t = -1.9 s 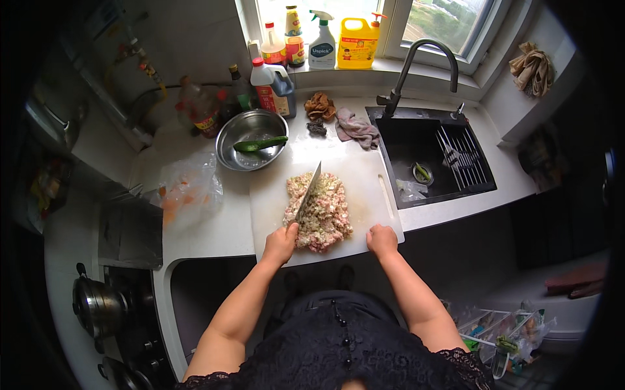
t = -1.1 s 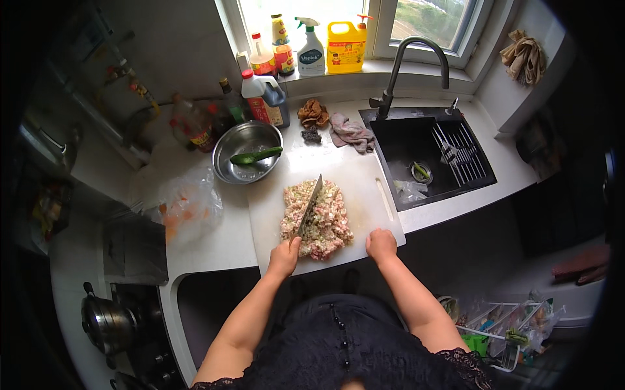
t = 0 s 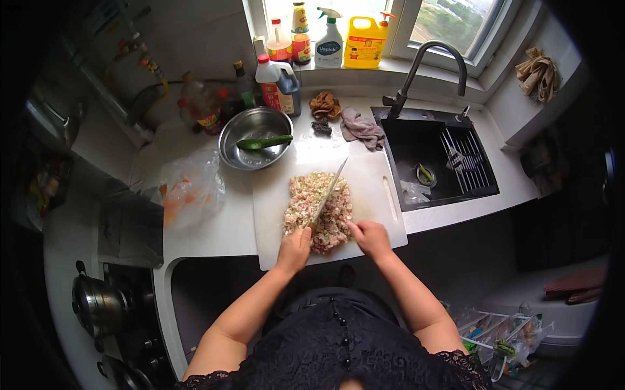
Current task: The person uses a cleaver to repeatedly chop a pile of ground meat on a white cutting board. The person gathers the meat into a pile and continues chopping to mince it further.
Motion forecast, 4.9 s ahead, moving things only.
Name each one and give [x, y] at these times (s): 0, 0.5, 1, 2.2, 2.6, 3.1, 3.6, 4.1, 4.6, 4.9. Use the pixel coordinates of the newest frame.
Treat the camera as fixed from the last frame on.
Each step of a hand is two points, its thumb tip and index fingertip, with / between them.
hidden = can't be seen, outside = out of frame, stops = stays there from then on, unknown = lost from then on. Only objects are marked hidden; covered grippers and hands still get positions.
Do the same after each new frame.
steel cleaver: [330, 191] [345, 182] [314, 202] [324, 184] [328, 188] [318, 181] [317, 191] [327, 191] [315, 188] [321, 191]
left hand: [310, 230]/[308, 236] [299, 250]/[291, 235] [290, 262]/[272, 240] [290, 262]/[273, 244] [289, 261]/[272, 242] [282, 254]/[276, 245] [280, 255]/[274, 245] [285, 262]/[269, 242] stops
right hand: [349, 228]/[354, 231] [362, 219]/[370, 218] [341, 221]/[347, 217] [348, 209]/[354, 206] [351, 209]/[358, 206] [344, 207]/[350, 205] [346, 206]/[351, 203] stops

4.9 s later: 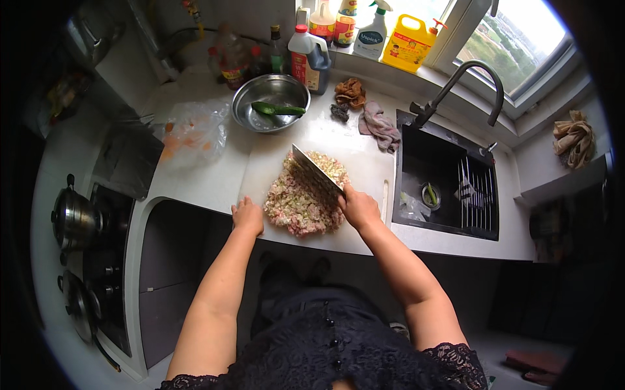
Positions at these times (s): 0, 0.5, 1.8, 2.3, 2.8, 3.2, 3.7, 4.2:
steel cleaver: [316, 173] [326, 160] [324, 176] [352, 161] [315, 176] [307, 188] [310, 158] [313, 180]
right hand: [341, 196]/[348, 196] [342, 194]/[350, 193] [343, 198]/[350, 197] [370, 184]/[376, 185] [348, 198]/[348, 196] [343, 213]/[346, 213] [326, 196]/[336, 195] [334, 204]/[343, 204]

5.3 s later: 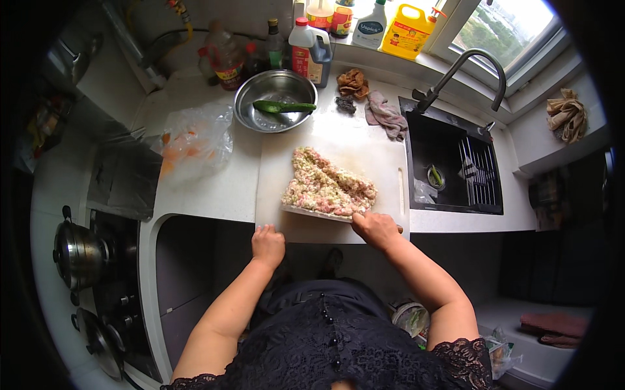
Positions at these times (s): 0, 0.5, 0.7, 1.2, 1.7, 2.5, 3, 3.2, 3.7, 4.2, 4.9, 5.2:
steel cleaver: [316, 212] [330, 174] [323, 180] [306, 211] [334, 176] [290, 218] [311, 194] [310, 188] [326, 162] [333, 173] [348, 171] [345, 176]
left hand: [279, 238]/[277, 239] [283, 240]/[278, 238] [283, 240]/[278, 238] [279, 240]/[275, 238] [289, 237]/[277, 221] [276, 239]/[270, 241] [278, 234]/[274, 224] stops
right hand: [355, 223]/[362, 221] [361, 195]/[369, 191] [358, 204]/[365, 199] [340, 226]/[348, 221] [358, 205]/[362, 198] [323, 237]/[330, 232] [341, 219]/[348, 216] [343, 214]/[351, 210] [348, 198]/[352, 191] [353, 199]/[361, 196] [364, 200]/[371, 197] [362, 201]/[369, 200]

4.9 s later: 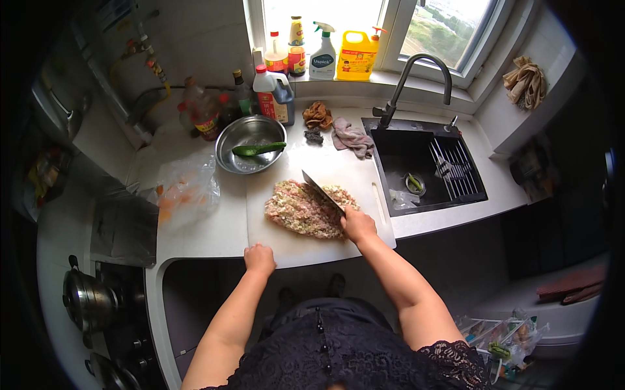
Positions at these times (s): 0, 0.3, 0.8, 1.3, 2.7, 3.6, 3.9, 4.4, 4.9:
steel cleaver: [323, 194] [322, 199] [311, 194] [300, 203] [319, 193] [307, 191] [305, 190] [314, 196] [313, 190]
right hand: [343, 217]/[349, 213] [341, 218]/[348, 216] [333, 220]/[338, 216] [323, 225]/[327, 218] [343, 217]/[348, 214] [332, 219]/[338, 216] [329, 218]/[335, 215] [335, 217]/[341, 213] [337, 218]/[343, 215]

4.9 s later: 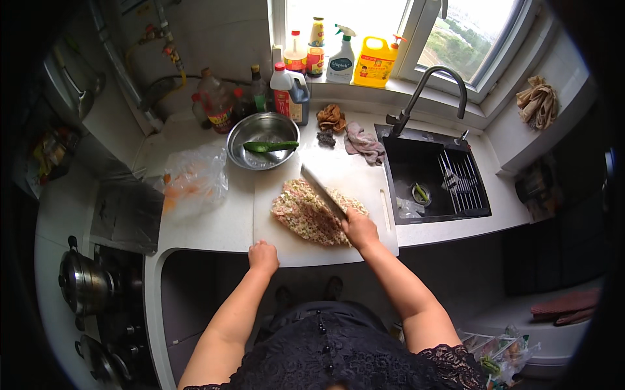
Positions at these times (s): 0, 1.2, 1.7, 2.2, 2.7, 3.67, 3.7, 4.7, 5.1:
steel cleaver: [323, 192] [320, 196] [327, 195] [341, 200] [334, 191] [310, 194] [310, 194] [301, 201] [309, 194]
left hand: [276, 261]/[269, 254] [275, 260]/[269, 254] [276, 261]/[267, 254] [276, 261]/[268, 254] [276, 262]/[267, 254] [309, 240]/[305, 247] [312, 235]/[312, 243] [288, 223]/[285, 238] [295, 222]/[294, 237]
right hand: [344, 221]/[350, 219] [340, 226]/[346, 222] [347, 221]/[353, 218] [359, 223]/[363, 220] [352, 222]/[358, 218] [326, 225]/[333, 222] [324, 226]/[330, 223] [372, 251]/[375, 248] [374, 253]/[376, 251]

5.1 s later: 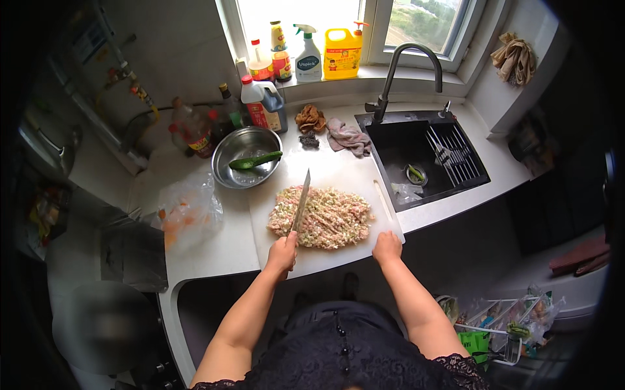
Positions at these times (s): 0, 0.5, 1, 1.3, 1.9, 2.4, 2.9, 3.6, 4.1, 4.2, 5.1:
steel cleaver: [302, 201] [315, 208] [325, 208] [329, 208] [311, 211] [305, 202] [291, 204] [289, 202] [303, 204] [309, 203] [305, 208]
left hand: [295, 232]/[296, 247] [307, 234]/[306, 253] [316, 241]/[316, 256] [319, 242]/[319, 256] [305, 240]/[305, 255] [298, 239]/[298, 252] [284, 234]/[285, 249] [282, 236]/[285, 249] [295, 236]/[298, 251] stops

